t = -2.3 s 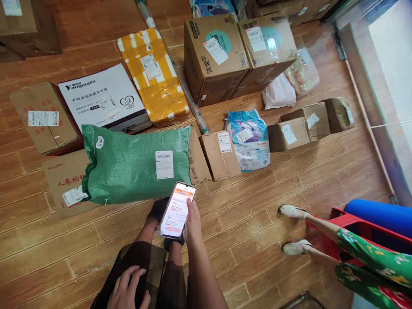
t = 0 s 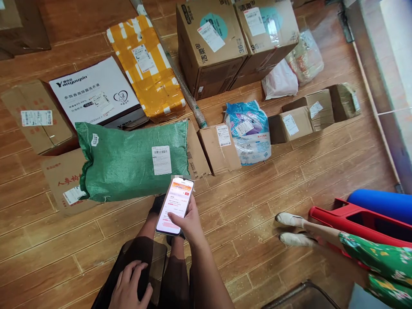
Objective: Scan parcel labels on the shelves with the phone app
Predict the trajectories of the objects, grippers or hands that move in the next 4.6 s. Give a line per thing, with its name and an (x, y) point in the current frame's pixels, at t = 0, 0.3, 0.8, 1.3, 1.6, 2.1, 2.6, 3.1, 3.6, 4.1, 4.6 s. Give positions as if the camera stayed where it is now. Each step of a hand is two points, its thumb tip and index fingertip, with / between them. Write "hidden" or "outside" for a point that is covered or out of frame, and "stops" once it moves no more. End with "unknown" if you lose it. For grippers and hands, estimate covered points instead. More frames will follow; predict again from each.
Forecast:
smartphone with lit screen: (175, 206) (175, 205) (173, 207) (171, 206) (170, 207) (169, 206) (169, 205) (169, 204) (169, 204) (179, 214) (169, 208)
right hand: (167, 215)/(180, 194) (170, 212)/(180, 194) (185, 196)/(179, 193) (179, 204)/(177, 193) (177, 207)/(177, 194) (176, 207)/(176, 193) (175, 207)/(175, 193) (175, 207)/(175, 191) (174, 207)/(175, 192) (186, 208)/(187, 202) (173, 202)/(177, 193)

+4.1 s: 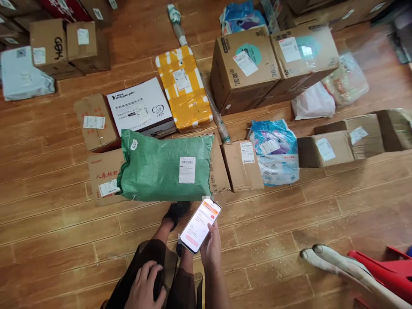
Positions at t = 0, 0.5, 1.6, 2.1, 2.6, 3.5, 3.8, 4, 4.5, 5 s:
smartphone with lit screen: (200, 225) (193, 217) (201, 218) (194, 226) (190, 228) (191, 223) (191, 225) (191, 225) (181, 225) (177, 229)
left hand: (156, 283)/(162, 268) (160, 282)/(164, 264) (151, 276)/(156, 264) stops
right hand: (208, 221)/(208, 214) (198, 213)/(200, 204) (206, 222)/(209, 209) (200, 231)/(203, 215) (198, 234)/(201, 217) (198, 230)/(201, 213) (198, 232)/(201, 215) (198, 233)/(201, 215) (177, 240)/(189, 214) (176, 242)/(183, 216)

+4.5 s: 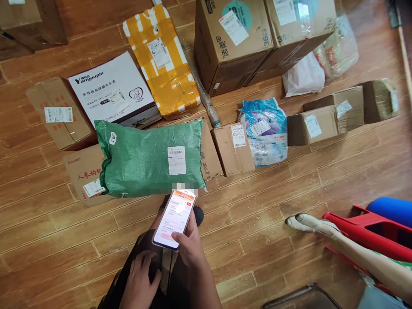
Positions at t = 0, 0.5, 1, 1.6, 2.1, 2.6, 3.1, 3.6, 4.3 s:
smartphone with lit screen: (174, 219) (171, 223) (168, 231) (168, 228) (171, 215) (171, 216) (173, 217) (175, 216) (179, 219)
right hand: (171, 235)/(183, 206) (171, 237)/(177, 209) (169, 243)/(175, 216) (168, 238)/(174, 213) (193, 209)/(178, 204) (185, 210)/(177, 206) (177, 214)/(179, 205) (182, 213)/(181, 205) (189, 214)/(185, 208)

